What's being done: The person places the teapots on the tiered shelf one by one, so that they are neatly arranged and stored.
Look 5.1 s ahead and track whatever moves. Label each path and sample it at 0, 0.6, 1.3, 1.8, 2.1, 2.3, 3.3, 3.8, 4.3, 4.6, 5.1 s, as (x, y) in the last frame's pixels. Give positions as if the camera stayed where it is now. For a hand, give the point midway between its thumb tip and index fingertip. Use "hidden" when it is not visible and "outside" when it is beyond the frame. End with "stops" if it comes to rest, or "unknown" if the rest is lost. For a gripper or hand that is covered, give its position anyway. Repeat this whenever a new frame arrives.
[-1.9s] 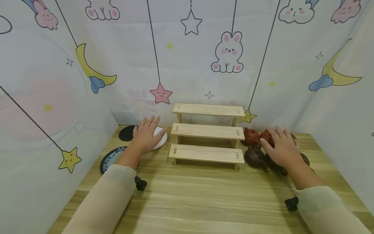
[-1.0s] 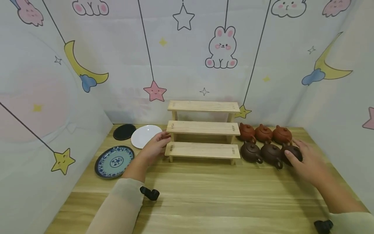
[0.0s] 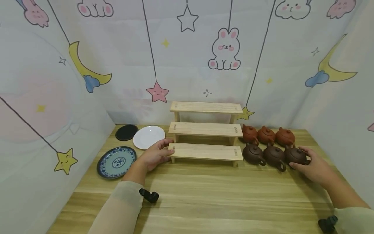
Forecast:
dark brown clay teapot: (296, 156) (297, 152) (244, 129) (210, 108) (199, 101) (195, 101) stops
right hand: (289, 153) (290, 148) (239, 127) (204, 107) (193, 100) (189, 99) (202, 105) (232, 131) (266, 140) (266, 145) (267, 151)

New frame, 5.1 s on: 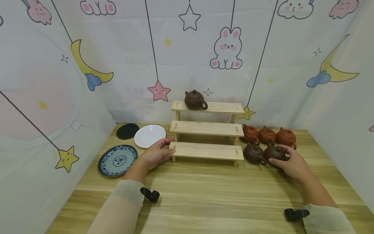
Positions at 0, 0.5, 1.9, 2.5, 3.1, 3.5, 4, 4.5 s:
dark brown clay teapot: (275, 155) (275, 154) (234, 103) (228, 102) stops
right hand: (268, 151) (269, 150) (228, 100) (222, 98) (231, 100) (247, 119) (255, 138) (252, 145)

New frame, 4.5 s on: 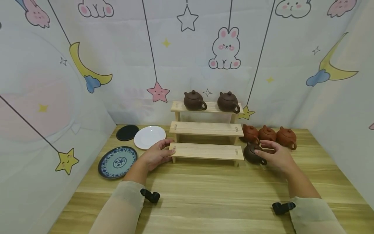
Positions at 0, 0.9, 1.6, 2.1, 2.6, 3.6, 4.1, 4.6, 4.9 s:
dark brown clay teapot: (254, 153) (254, 153) (253, 143) (239, 139) (210, 128) (193, 123) stops
right hand: (252, 145) (250, 151) (251, 140) (237, 136) (208, 126) (191, 121) (199, 122) (241, 134) (268, 138)

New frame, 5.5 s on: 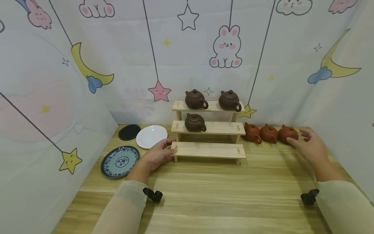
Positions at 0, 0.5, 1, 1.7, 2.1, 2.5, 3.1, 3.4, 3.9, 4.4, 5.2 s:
red clay teapot: (288, 135) (288, 134) (291, 134) (265, 133) (245, 130) (232, 124) (228, 123) stops
right hand: (289, 132) (283, 131) (286, 130) (262, 130) (242, 127) (228, 121) (224, 120) (228, 121) (251, 127) (265, 131) (262, 129)

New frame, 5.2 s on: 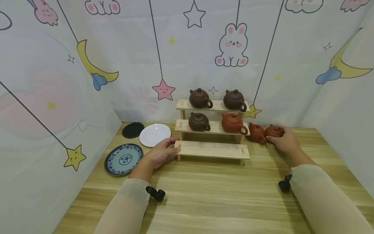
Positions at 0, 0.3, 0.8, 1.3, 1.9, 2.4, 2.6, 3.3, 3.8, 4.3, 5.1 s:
red clay teapot: (273, 133) (274, 134) (280, 139) (259, 152) (215, 150) (200, 146) stops
right hand: (267, 130) (268, 130) (274, 136) (252, 150) (211, 148) (195, 143) (194, 142) (217, 147) (252, 144) (256, 133) (251, 130)

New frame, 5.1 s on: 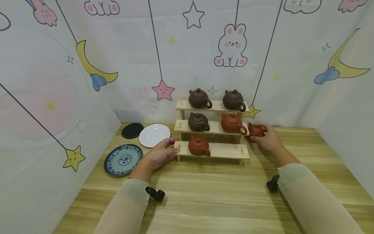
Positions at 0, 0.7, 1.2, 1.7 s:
red clay teapot: (257, 131) (260, 137) (261, 144) (244, 150)
right hand: (251, 130) (256, 135) (256, 143) (240, 149)

